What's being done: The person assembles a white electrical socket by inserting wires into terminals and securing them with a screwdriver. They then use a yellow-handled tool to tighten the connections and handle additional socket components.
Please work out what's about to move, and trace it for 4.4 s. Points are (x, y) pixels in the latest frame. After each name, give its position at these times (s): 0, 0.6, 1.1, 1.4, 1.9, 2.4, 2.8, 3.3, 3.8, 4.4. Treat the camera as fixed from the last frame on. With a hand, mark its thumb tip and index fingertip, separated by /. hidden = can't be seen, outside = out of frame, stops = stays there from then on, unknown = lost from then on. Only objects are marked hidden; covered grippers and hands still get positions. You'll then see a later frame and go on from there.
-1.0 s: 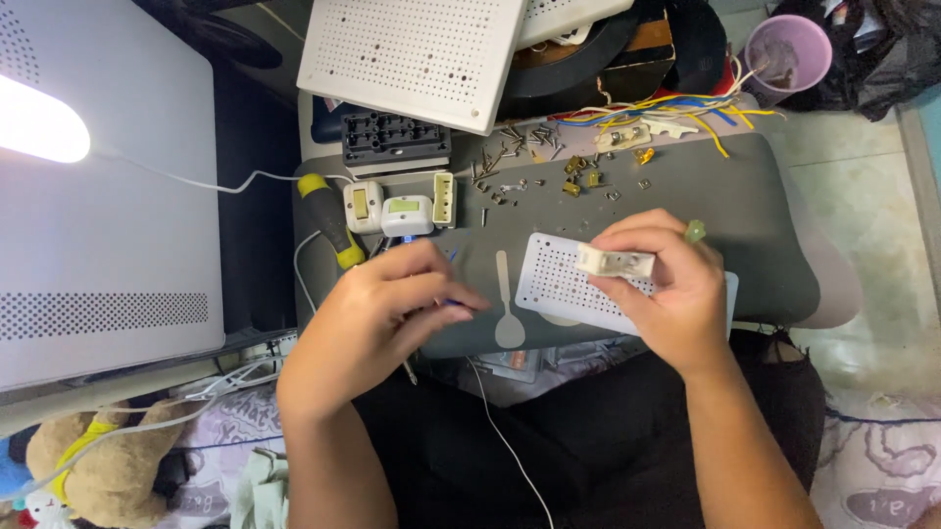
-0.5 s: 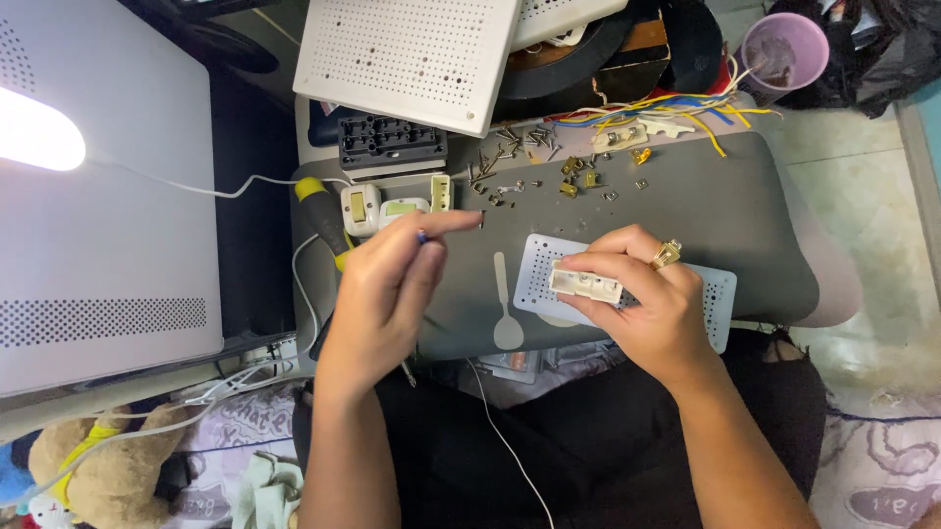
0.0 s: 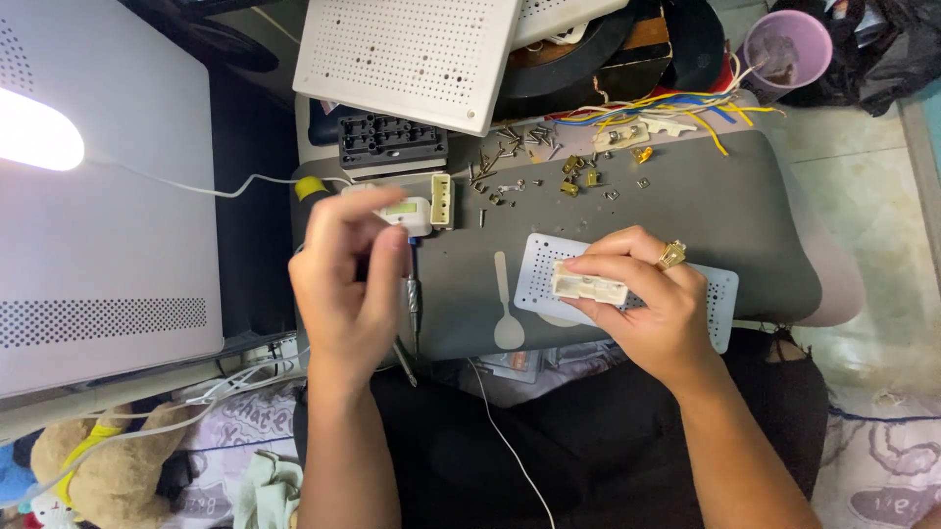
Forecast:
white socket housing: (590, 287) (588, 276) (591, 282) (596, 289) (596, 295) (590, 295) (588, 288) (613, 268) (614, 328) (614, 341)
yellowish cream socket housing: (441, 200) (441, 200) (441, 200) (441, 200) (441, 200) (441, 200) (441, 200) (500, 217) (572, 282) (572, 304)
short blue wire: hidden hidden hidden (450, 277) (521, 266) (429, 334) (404, 200) (443, 221) (488, 292) (487, 289)
left hand: (390, 227)/(394, 207) (320, 229)/(334, 235) (369, 234)/(376, 258) (483, 263)/(479, 271) (515, 267)/(521, 255) (390, 213)/(411, 212) (430, 235)/(431, 215) (461, 244)/(462, 250) (504, 274)/(540, 288) (543, 319)/(535, 287)
right hand: (563, 287)/(572, 265) (566, 280)/(576, 260) (565, 285)/(577, 264) (567, 289)/(581, 268) (564, 295)/(576, 271) (561, 296)/(575, 269) (561, 288)/(573, 266) (580, 279)/(586, 255) (587, 337)/(588, 311) (591, 355)/(590, 323)

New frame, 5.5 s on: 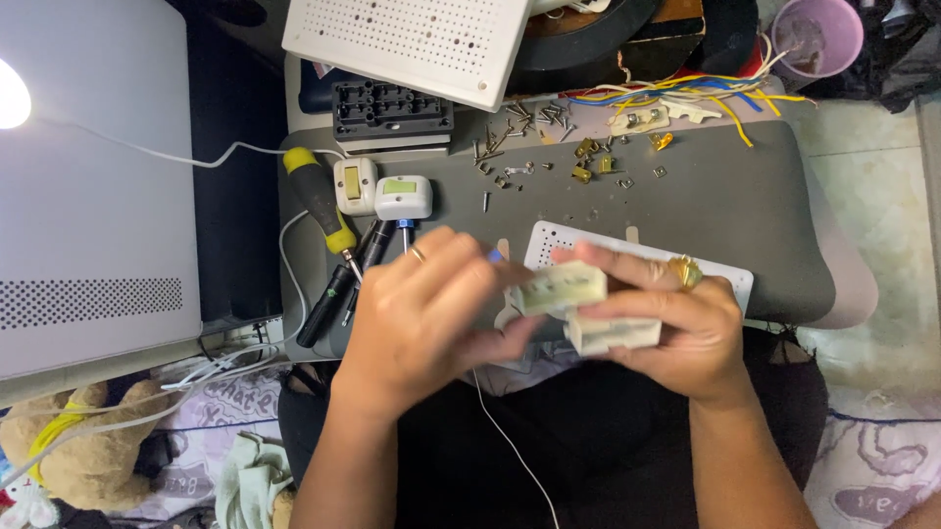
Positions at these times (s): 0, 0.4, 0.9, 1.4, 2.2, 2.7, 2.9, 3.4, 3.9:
white socket housing: (613, 334) (602, 301) (605, 305) (661, 231) (684, 218) (652, 241) (642, 250) (606, 273) (602, 278)
yellowish cream socket housing: (559, 289) (449, 182) (440, 185) (442, 176) stops
short blue wire: (496, 257) (413, 223) hidden hidden (448, 224) stops
small brass terminal: (581, 173) (581, 173) (581, 173) (581, 173) (581, 173) (583, 169) (585, 191) (592, 269) (580, 266)
left hand: (540, 291)/(509, 277) (451, 203)/(418, 211) (453, 211)/(411, 216) (448, 216)/(471, 198) (554, 200)/(566, 179) (573, 190)/(565, 170) (565, 181)/(557, 175) (585, 256)/(590, 260) (570, 254)/(575, 272)
right hand: (587, 339)/(585, 312) (570, 298)/(580, 274) (572, 297)/(589, 270) (628, 235)/(653, 212) (659, 219)/(675, 192) (629, 242)/(637, 217) (621, 249)/(626, 222) (586, 268)/(590, 246) (584, 270)/(589, 253)

